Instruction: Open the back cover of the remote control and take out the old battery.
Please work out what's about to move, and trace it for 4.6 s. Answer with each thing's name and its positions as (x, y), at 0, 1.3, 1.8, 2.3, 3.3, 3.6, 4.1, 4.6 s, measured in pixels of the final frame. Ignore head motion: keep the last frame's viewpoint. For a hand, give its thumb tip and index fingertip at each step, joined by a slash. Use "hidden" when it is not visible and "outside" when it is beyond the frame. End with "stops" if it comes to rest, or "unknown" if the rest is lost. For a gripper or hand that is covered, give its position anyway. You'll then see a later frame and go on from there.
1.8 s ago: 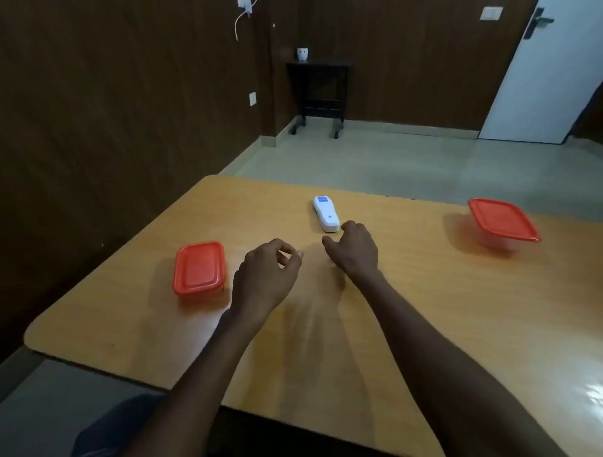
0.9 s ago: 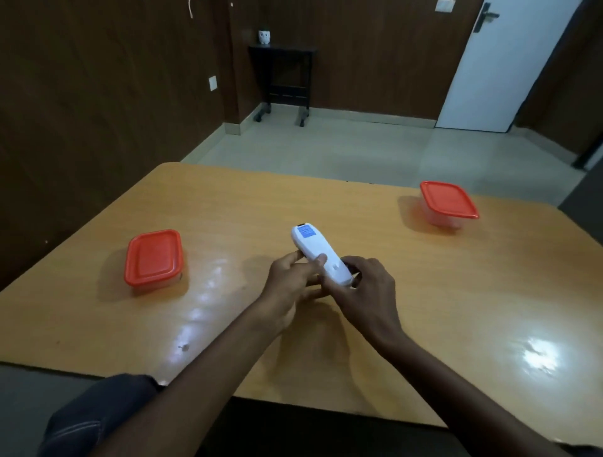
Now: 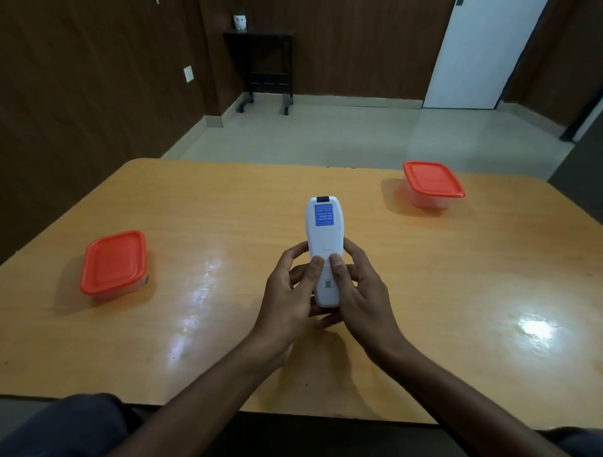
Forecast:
white remote control: (325, 251) (310, 245) (290, 242) (300, 252) (314, 256) (308, 257) stops
white battery cover: (327, 283) (329, 273) (344, 264) (369, 262) (376, 259) stops
green and black battery: hidden hidden (308, 262) (316, 271) (328, 280) (350, 271) hidden hidden
green and black battery: hidden hidden (303, 264) (310, 273) (322, 278) (319, 282) (319, 282) (325, 279)
left hand: (321, 258)/(311, 240) (316, 252)/(304, 243) (296, 245)/(287, 236) (303, 253)/(297, 245) (315, 256)/(306, 253) (311, 257)/(302, 252) (312, 256)/(300, 250) (320, 263)/(304, 257)
right hand: (333, 259)/(334, 233) (311, 284)/(328, 252) (328, 275)/(348, 240) (357, 259)/(373, 251) (322, 292)/(338, 280) (352, 267)/(355, 262) (334, 273)/(337, 273) (325, 285)/(330, 270)

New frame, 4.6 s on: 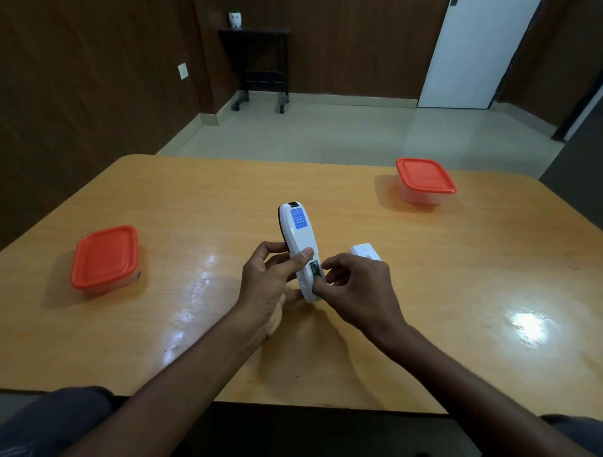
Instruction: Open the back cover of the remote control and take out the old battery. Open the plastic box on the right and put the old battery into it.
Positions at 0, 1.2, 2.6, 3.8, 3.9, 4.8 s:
white remote control: (301, 251) (291, 274) (293, 290) stops
green and black battery: (316, 271) (345, 270) (351, 277) stops
large clear plastic box: (422, 192) (422, 192) (397, 186) (280, 248) (282, 249) (289, 233)
large red lid: (425, 175) (425, 175) (405, 170) (286, 217) (289, 217) (333, 171)
left hand: (311, 257)/(296, 250) (297, 260)/(287, 260) (302, 242)/(299, 241) (259, 202)/(319, 224) (261, 201)/(322, 223) (266, 206)/(299, 218)
right hand: (317, 278)/(321, 263) (350, 266)/(355, 279) (411, 206)/(403, 199) (311, 270)/(307, 227) (311, 269)/(306, 230) (372, 199)/(372, 185)

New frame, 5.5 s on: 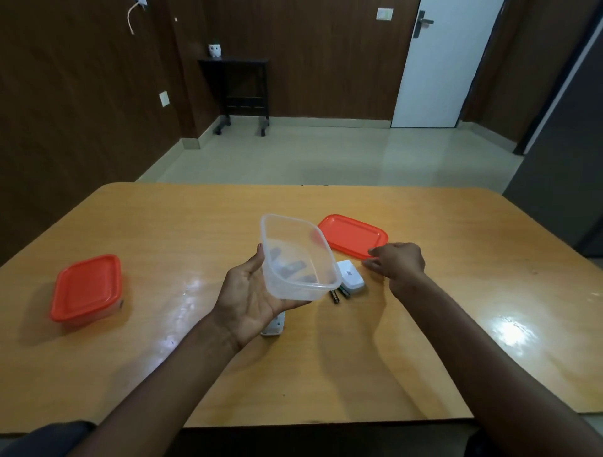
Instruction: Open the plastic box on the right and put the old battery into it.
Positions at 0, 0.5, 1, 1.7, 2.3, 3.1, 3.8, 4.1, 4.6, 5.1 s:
green and black battery: (344, 291) (344, 291) (344, 291) (341, 288) (334, 268) (422, 321) (422, 321) (422, 321) (422, 321) hidden
green and black battery: (334, 296) (334, 296) (334, 296) (329, 288) (320, 286) (354, 305) (383, 322) (383, 322) (383, 322) hidden
large clear plastic box: (298, 258) (374, 287) (404, 314) (405, 324) stops
large red lid: (352, 236) (353, 237) (353, 237) (353, 237) (353, 237) (353, 237) (356, 236) (361, 218) (418, 285) (415, 313)
left hand: (271, 245)/(292, 247) (340, 291)/(339, 280) (367, 322)/(373, 313) (342, 311)/(338, 290) (322, 289)/(320, 274) (408, 297)/(395, 295) (326, 233)/(317, 216) (342, 222)/(324, 205) (404, 325)/(421, 303) (400, 365)/(421, 345)
right hand: (371, 252)/(377, 250) (416, 279)/(408, 278) (445, 308)/(444, 294) (342, 279)/(345, 277) (338, 270)/(341, 269) (411, 297)/(411, 285) (391, 251)/(385, 247) (401, 234)/(394, 238) (429, 261)/(426, 262) (430, 283)/(424, 277)

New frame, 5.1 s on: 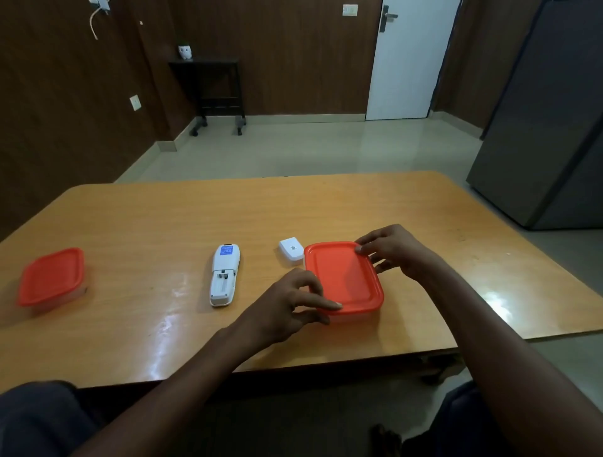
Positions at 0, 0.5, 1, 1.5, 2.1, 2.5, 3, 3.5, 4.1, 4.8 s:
large clear plastic box: (344, 297) (344, 297) (342, 295) (340, 294) (334, 295) (338, 301) (335, 307) (348, 309) (342, 308) (349, 303)
large red lid: (342, 276) (340, 278) (339, 277) (337, 276) (331, 277) (336, 287) (333, 295) (345, 297) (340, 296) (349, 289)
left hand: (324, 317)/(340, 299) (315, 315)/(337, 299) (314, 313)/(336, 300) (319, 313)/(337, 299) (303, 274)/(305, 260) (307, 267)/(305, 263) (307, 274)/(303, 271) (323, 298)/(312, 285) (337, 315)/(312, 256) (342, 318)/(310, 258)
right hand: (359, 251)/(356, 247) (352, 252)/(353, 254) (368, 284)/(367, 277) (359, 304)/(362, 274) (353, 266)/(356, 265) (350, 255)/(353, 264) (348, 261)/(341, 262) (329, 252)/(330, 260) (353, 310)/(343, 251) (357, 324)/(340, 259)

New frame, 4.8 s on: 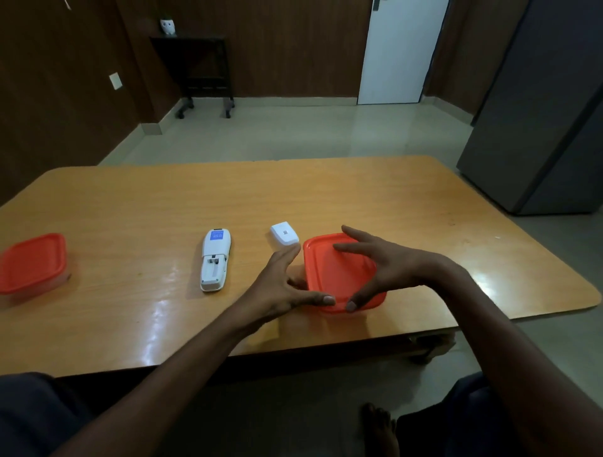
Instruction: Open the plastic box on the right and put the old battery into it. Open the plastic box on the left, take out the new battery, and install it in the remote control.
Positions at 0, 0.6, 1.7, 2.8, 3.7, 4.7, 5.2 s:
large clear plastic box: (343, 286) (383, 239) (421, 161) (414, 166) stops
large red lid: (343, 271) (386, 222) (423, 151) (416, 153) stops
small clear plastic box: (36, 281) (36, 281) (36, 281) (36, 281) (31, 281) (267, 271) (247, 253)
small red lid: (31, 263) (31, 263) (31, 263) (31, 263) (19, 262) (270, 263) (255, 243)
left hand: (336, 301)/(303, 242) (344, 242)/(341, 224) (346, 224)/(340, 207) (272, 234)/(269, 221) (52, 282)/(35, 269) (263, 285)/(269, 255) (236, 244)/(267, 245)
right hand: (350, 307)/(333, 243) (371, 246)/(368, 235) (412, 164)/(413, 160) (304, 224)/(303, 220) (88, 283)/(88, 274) (243, 260)/(258, 208) (232, 266)/(247, 200)

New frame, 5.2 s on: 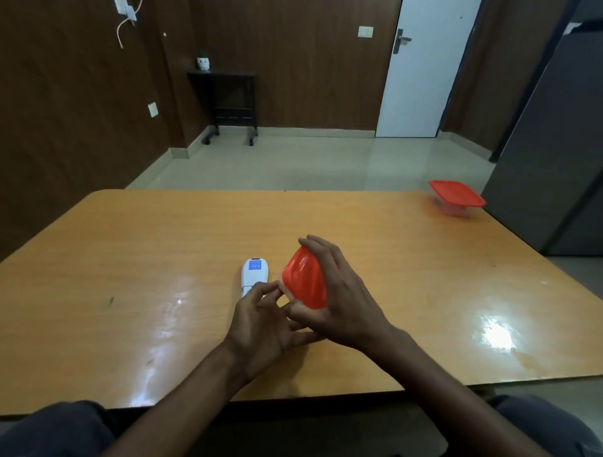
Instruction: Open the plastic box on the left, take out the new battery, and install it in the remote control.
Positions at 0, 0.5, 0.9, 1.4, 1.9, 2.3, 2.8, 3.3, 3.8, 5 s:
small clear plastic box: (298, 289) (279, 292) (282, 292) (288, 290) (292, 286) (318, 299) (334, 302) (350, 310) (357, 313) (357, 313)
small red lid: (307, 280) (282, 273) (283, 269) (299, 268) (337, 257) (364, 255) (359, 253) stops
red battery: hidden hidden hidden hidden hidden hidden (331, 287) (345, 295) (332, 281) (292, 301)
red battery: hidden hidden hidden hidden hidden hidden (315, 297) (335, 301) hidden (338, 283)
left hand: (285, 279)/(314, 280) (274, 266)/(301, 274) (275, 270)/(291, 268) (278, 274)/(290, 262) (286, 271)/(291, 259) (317, 306)/(298, 279) (340, 332)/(319, 291) (352, 336)/(334, 287) (311, 306)/(306, 285) (257, 318)/(244, 293)
right hand: (285, 303)/(301, 236) (284, 289)/(284, 270) (296, 285)/(291, 270) (317, 264)/(312, 262) (369, 235)/(367, 217) (379, 267)/(381, 258) (352, 278)/(345, 276) (358, 290)/(358, 288) (340, 280)/(342, 279) (336, 291)/(341, 282)

